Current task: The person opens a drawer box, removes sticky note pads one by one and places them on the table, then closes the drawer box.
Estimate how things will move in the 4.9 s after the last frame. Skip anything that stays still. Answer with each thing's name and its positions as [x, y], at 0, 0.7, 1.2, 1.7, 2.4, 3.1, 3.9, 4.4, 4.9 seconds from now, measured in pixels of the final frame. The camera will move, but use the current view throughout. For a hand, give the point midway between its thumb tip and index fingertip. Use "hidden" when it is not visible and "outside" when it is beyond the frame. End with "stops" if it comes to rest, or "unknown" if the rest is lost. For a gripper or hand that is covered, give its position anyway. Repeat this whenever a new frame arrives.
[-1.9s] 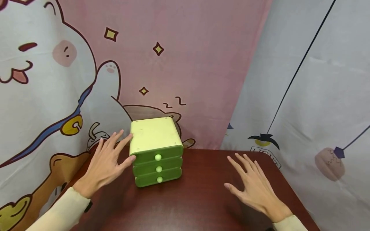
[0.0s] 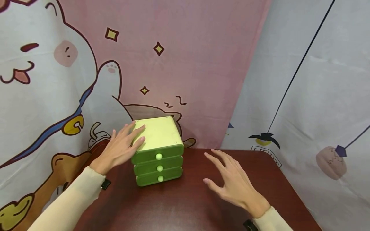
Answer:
right hand: [209, 167] [195, 165] [187, 163] [179, 163] [168, 161] [162, 160] [160, 161] stops

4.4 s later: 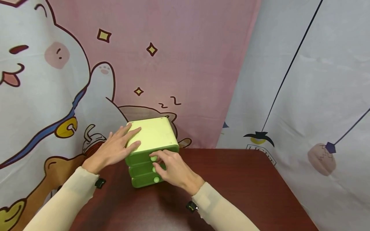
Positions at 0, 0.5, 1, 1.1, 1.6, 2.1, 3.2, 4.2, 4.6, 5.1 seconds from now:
green plastic drawer with round knob: [150, 156] [151, 158] [151, 162] [151, 162] [150, 165] [150, 168] [151, 174] [152, 179] [153, 182] [154, 184]
right hand: [155, 162] [156, 164] [156, 167] [156, 168] [157, 172] [158, 177] [160, 184] [161, 190] [163, 194] [163, 198]

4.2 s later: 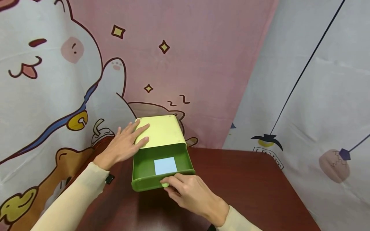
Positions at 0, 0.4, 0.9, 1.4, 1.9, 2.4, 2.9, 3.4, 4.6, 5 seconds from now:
right hand: [169, 187] [170, 190] [171, 194] [171, 198] [172, 200] [172, 201] [172, 199] [173, 195] [172, 170] [168, 168]

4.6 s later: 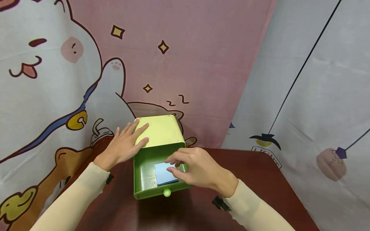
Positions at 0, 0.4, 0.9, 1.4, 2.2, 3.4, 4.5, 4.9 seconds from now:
light blue sticky note pad: [166, 173] [166, 173] [166, 173] [166, 173] [166, 174] [166, 173] [165, 168] [166, 165]
right hand: [171, 169] [167, 167] [164, 172] [165, 177] [167, 178] [166, 176] [164, 173] [164, 171]

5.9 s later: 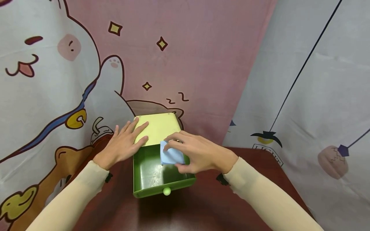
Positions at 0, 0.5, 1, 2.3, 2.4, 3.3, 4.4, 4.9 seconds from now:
light blue sticky note pad: [172, 153] [185, 149] [199, 147] [222, 146] [223, 146] [226, 150] [223, 152] [223, 153]
right hand: [175, 159] [189, 155] [204, 150] [227, 144] [229, 145] [232, 151] [228, 155] [228, 156]

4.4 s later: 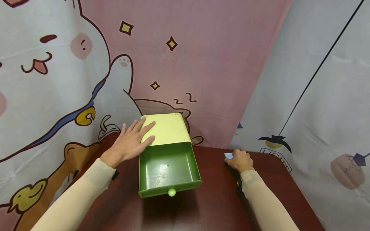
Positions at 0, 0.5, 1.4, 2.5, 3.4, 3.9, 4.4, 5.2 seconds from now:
right hand: [234, 158] [234, 159] [233, 156] [227, 152] [220, 156] [217, 163] [207, 175] [190, 193]

